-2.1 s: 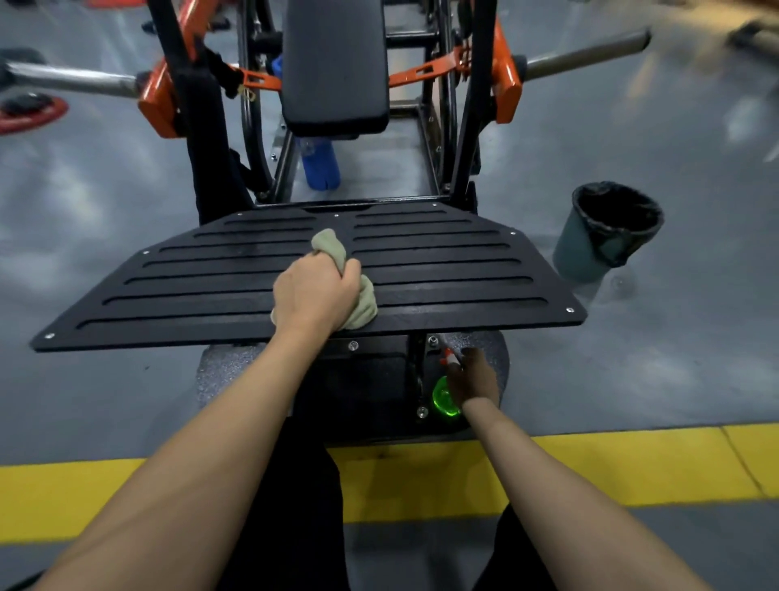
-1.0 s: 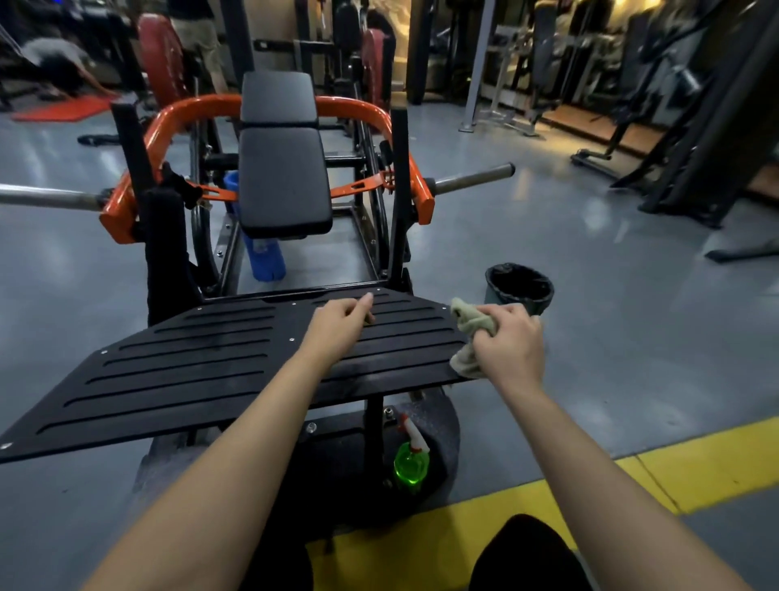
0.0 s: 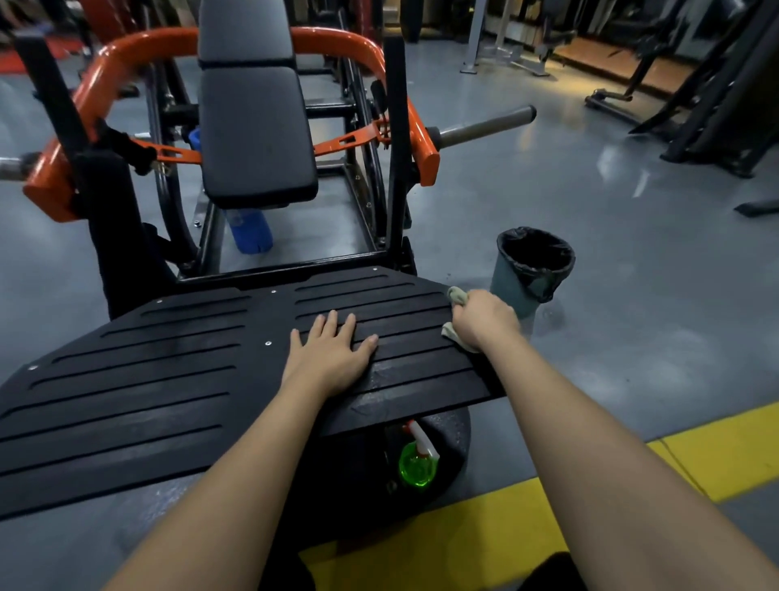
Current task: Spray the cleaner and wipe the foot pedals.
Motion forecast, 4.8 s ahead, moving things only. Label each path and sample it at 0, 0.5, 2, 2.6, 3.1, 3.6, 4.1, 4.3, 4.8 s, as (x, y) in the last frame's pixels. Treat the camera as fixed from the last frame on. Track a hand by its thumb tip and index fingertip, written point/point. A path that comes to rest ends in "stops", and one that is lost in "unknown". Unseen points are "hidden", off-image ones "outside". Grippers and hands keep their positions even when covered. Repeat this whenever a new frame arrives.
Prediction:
pale green cloth: (460, 320) (433, 292) (470, 355) (539, 365) (441, 309) (426, 299) (431, 308) (433, 316) (433, 320)
right hand: (462, 302)/(472, 310) (434, 283)/(439, 288) (512, 372)/(517, 386) (500, 358)/(504, 370) (431, 304)/(446, 298) (421, 291)/(425, 284) (431, 309)/(438, 310) (434, 322)/(443, 327) (432, 322)/(445, 335)

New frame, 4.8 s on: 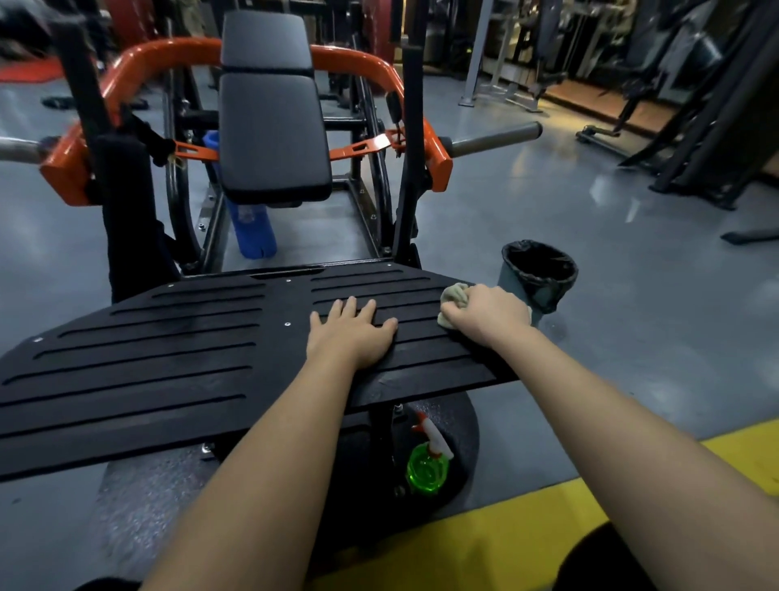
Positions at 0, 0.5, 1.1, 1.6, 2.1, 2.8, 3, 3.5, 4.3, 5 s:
pale green cloth: (456, 305) (485, 346) (464, 334) (447, 304) (420, 279) (416, 278) (422, 289) (451, 328) (452, 331) (448, 322)
right hand: (455, 307)/(468, 320) (481, 341)/(502, 360) (454, 333)/(463, 331) (439, 280)/(432, 286) (411, 254)/(411, 254) (404, 264)/(409, 265) (412, 277)/(418, 272) (447, 323)/(455, 324) (428, 310)/(432, 290) (417, 296)/(449, 288)

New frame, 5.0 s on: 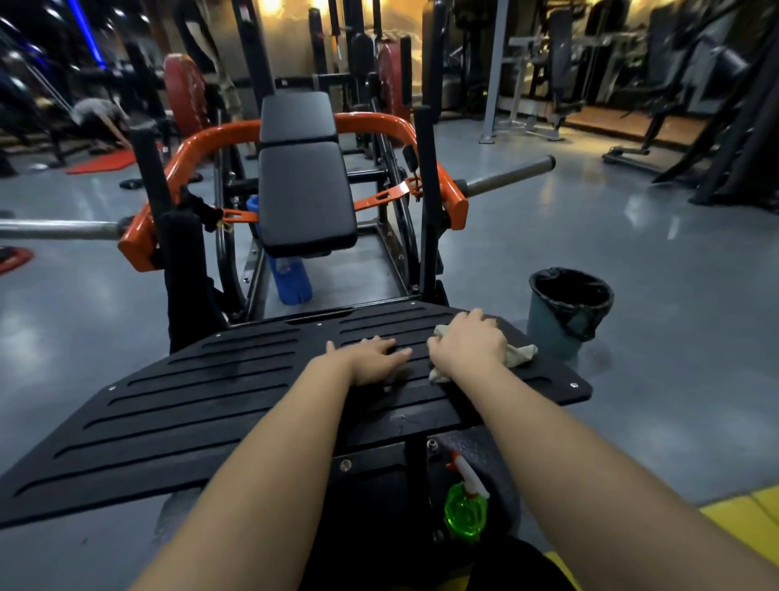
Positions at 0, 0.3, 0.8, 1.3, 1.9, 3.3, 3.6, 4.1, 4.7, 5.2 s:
pale green cloth: (469, 356) (450, 376) (431, 330) (410, 304) (404, 306) (411, 332) (412, 350) (442, 415) (427, 353) (399, 321)
left hand: (411, 350)/(393, 337) (360, 345)/(342, 332) (363, 346)/(346, 331) (362, 345)/(339, 326) (361, 345)/(340, 327) (333, 321)/(326, 326) (335, 316)/(330, 321) stops
right hand: (436, 332)/(467, 323) (442, 359)/(467, 371) (413, 301)/(427, 310) (396, 284)/(407, 289) (394, 291)/(405, 297) (405, 313)/(425, 319) (407, 332)/(430, 342) (434, 380)/(465, 395) (402, 319)/(421, 329) (381, 292)/(395, 300)

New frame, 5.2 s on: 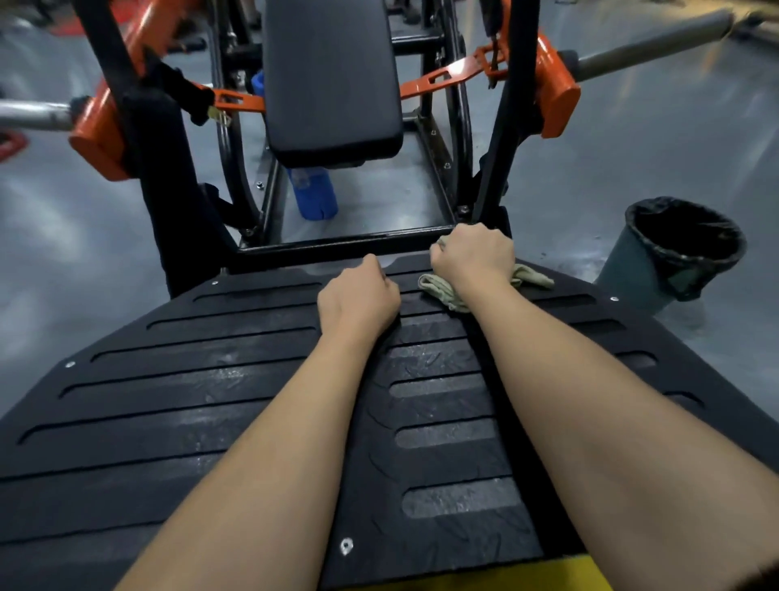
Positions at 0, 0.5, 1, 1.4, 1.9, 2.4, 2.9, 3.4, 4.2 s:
pale green cloth: (463, 283) (451, 267) (447, 257) (438, 260) (444, 285) (484, 395) (507, 471) (508, 416) (478, 307)
right hand: (440, 239)/(459, 251) (437, 225)/(452, 239) (434, 223)/(450, 233) (429, 233)/(447, 229) (440, 278)/(453, 281) (478, 405)/(510, 417) (475, 451)/(536, 435) (472, 382)/(513, 376) (446, 262)/(466, 270)

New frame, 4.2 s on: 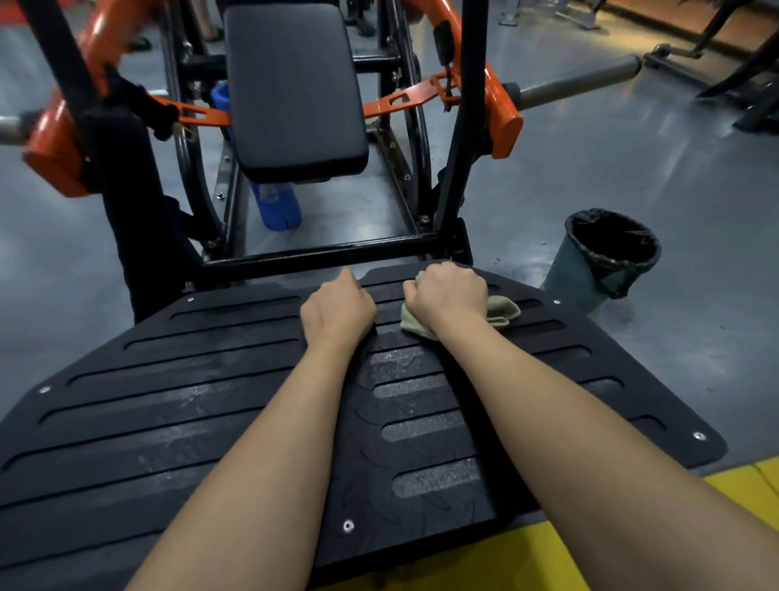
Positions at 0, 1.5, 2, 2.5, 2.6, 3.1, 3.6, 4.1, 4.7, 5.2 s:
pale green cloth: (444, 313) (388, 264) (401, 305) (429, 358) (429, 357) (460, 473) (461, 425) (431, 349) (384, 277) (369, 278)
left hand: (355, 287)/(351, 290) (351, 285)/(344, 285) (351, 289)/(341, 284) (351, 298)/(348, 293) (353, 298)/(350, 291) (359, 307)/(361, 307) (314, 331)/(287, 305) (315, 331)/(294, 306) stops
right hand: (415, 274)/(432, 280) (361, 247)/(378, 249) (392, 293)/(411, 295) (428, 344)/(458, 355) (431, 342)/(461, 356) (461, 448)/(499, 475) (429, 378)/(450, 383) (394, 308)/(410, 316) (362, 255)/(374, 262) (352, 266)/(367, 268)

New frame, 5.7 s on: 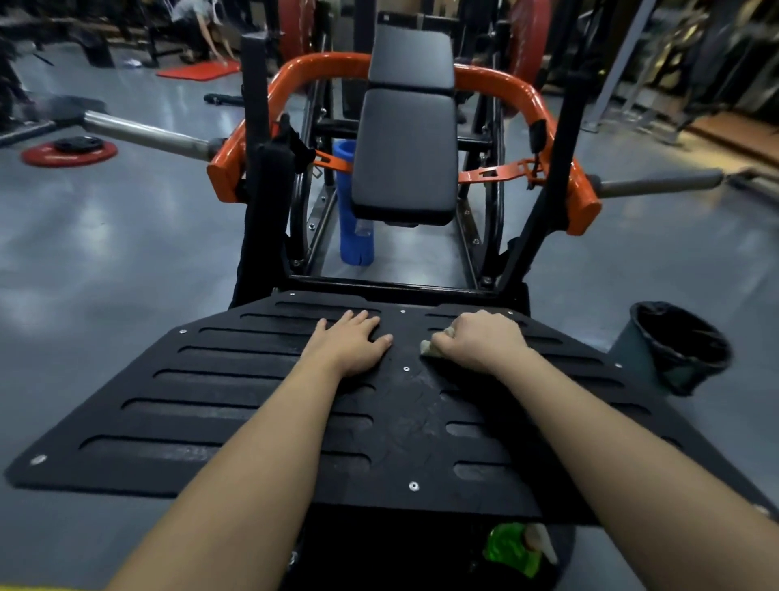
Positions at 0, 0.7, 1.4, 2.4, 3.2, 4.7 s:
pale green cloth: (441, 344) (457, 458) (456, 447) (428, 346) (436, 308) (459, 397)
right hand: (436, 335)/(454, 345) (459, 434)/(498, 467) (436, 413)/(469, 425) (426, 320)/(439, 327) (435, 291)/(439, 296) (456, 380)/(480, 395)

